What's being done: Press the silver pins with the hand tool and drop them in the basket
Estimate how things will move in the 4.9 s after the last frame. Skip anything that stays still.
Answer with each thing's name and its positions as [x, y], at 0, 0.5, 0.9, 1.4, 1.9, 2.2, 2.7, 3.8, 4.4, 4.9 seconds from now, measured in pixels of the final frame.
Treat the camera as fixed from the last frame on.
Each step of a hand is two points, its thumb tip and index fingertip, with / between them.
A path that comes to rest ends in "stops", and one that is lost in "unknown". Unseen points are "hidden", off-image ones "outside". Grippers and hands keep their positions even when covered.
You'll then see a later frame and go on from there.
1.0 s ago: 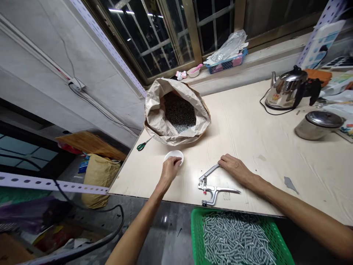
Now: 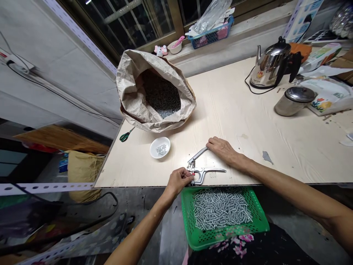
silver hand press pliers: [200, 169] [199, 168] [199, 169] [200, 168] [200, 169] [200, 168] [201, 168] [204, 167] [201, 164] [193, 167]
left hand: [196, 177]/[190, 178] [197, 178]/[190, 174] [196, 178]/[190, 174] [195, 177]/[190, 174] [196, 177]/[190, 174] [195, 177]/[190, 175] [193, 177]/[191, 177] [207, 175]/[209, 157] [204, 169]/[204, 159] [190, 176]/[185, 183]
right hand: [211, 146]/[209, 150] [208, 153]/[201, 148] [203, 186]/[199, 169] [204, 159]/[203, 147] [213, 177]/[204, 150] [212, 175]/[205, 149] [212, 176]/[206, 149] [213, 173]/[207, 157] [212, 168]/[208, 157] [205, 167]/[207, 167]

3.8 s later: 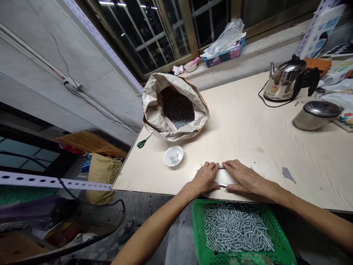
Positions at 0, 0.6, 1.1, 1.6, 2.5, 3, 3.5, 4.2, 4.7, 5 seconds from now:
silver hand press pliers: [217, 177] [214, 174] [206, 177] [201, 172] [202, 170] [201, 171] [202, 170] [202, 173] stops
small silver pin: hidden hidden hidden hidden hidden hidden [182, 155] [195, 182] stops
left hand: [220, 186]/[222, 168] [216, 179]/[217, 169] [203, 186]/[197, 192] [195, 180]/[191, 185] [198, 188]/[200, 192] [175, 153]/[177, 154] [182, 158]/[184, 158] [198, 180]/[195, 185] [198, 180]/[195, 186] [196, 180]/[196, 182]
right hand: [227, 185]/[220, 167] [226, 180]/[221, 168] [218, 178]/[220, 178] [213, 173]/[215, 175] [213, 172]/[215, 174] [212, 172]/[214, 174] [213, 171]/[215, 174] [214, 172]/[217, 177] [214, 173]/[216, 177] [214, 170]/[214, 170]

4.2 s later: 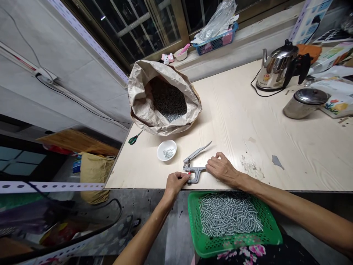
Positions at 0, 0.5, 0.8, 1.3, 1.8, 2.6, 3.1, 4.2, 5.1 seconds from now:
silver hand press pliers: [195, 167] [196, 168] [197, 167] [196, 167] [195, 168] [196, 170] [197, 171] [205, 164] [197, 165]
left hand: [192, 174]/[189, 179] [192, 174]/[190, 179] [190, 174]/[190, 176] [199, 190]/[203, 187] [187, 175]/[187, 176] [190, 179]/[191, 183] [190, 179]/[190, 185] [207, 170]/[208, 162] [205, 175]/[206, 170]
right hand: [208, 165]/[210, 170] [208, 166]/[210, 169] [208, 163]/[207, 163] [201, 145]/[201, 149] [207, 166]/[207, 171] [208, 167]/[209, 171] [211, 177]/[201, 151] [212, 170]/[212, 162] [211, 148]/[210, 150]

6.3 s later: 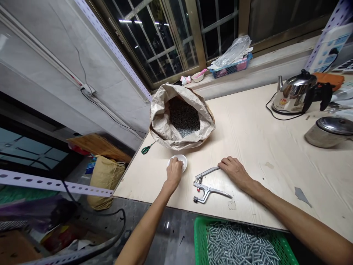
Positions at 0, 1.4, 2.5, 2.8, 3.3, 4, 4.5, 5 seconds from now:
silver hand press pliers: [206, 185] [206, 193] [209, 195] [216, 194] [218, 180] [209, 183] [204, 180] [206, 178]
left hand: [181, 164]/[182, 167] [198, 200]/[196, 204] [200, 201]/[197, 202] [222, 203]/[226, 185] [222, 181]/[219, 182] [219, 194]/[220, 190] [195, 191]/[192, 193] [179, 165]/[180, 168]
right hand: [224, 166]/[220, 168] [224, 166]/[220, 169] [224, 203]/[219, 180] [226, 202]/[221, 180] [224, 179]/[227, 180] [222, 167]/[221, 167] [218, 180]/[220, 181] [219, 177]/[221, 180]

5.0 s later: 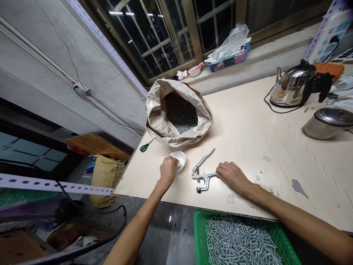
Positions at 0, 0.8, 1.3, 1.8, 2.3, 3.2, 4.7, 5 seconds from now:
silver hand press pliers: [204, 174] [202, 176] [203, 178] [205, 184] [205, 185] [214, 179] [205, 183] [206, 183]
small silver pin: hidden [194, 185] [197, 188] [199, 197] [198, 197] hidden hidden hidden
left hand: [178, 163]/[179, 165] [195, 184]/[196, 186] [200, 187]/[195, 195] [201, 196]/[194, 204] [200, 196]/[196, 203] [217, 188]/[216, 172] [191, 186]/[191, 191] [199, 189]/[196, 193]
right hand: [218, 172]/[219, 175] [218, 175]/[219, 180] [218, 176]/[219, 181] [219, 192]/[208, 164] [220, 190]/[214, 170] [222, 190]/[218, 175] [220, 160]/[219, 164] [221, 159]/[219, 163]

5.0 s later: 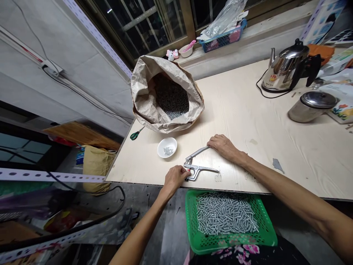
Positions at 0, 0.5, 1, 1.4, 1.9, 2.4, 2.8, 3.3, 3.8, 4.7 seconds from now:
small silver pin: hidden hidden hidden [175, 148] [186, 168] [186, 172] [187, 173] [188, 171] [189, 172] [187, 176]
left hand: [189, 172]/[186, 176] [186, 174]/[185, 176] [168, 149]/[170, 152] [176, 150]/[177, 151] [185, 169]/[186, 168] [188, 169]/[187, 172] [190, 172]/[186, 176] [192, 170]/[186, 175] [193, 171]/[187, 175] [189, 176]/[187, 177]
right hand: [210, 144]/[209, 148] [211, 144]/[209, 148] [211, 144]/[209, 148] [208, 152]/[207, 152] [211, 172]/[213, 177] [207, 170]/[208, 167] [206, 165]/[208, 167] [207, 163]/[209, 167] [207, 163]/[209, 168] [206, 167]/[208, 172]

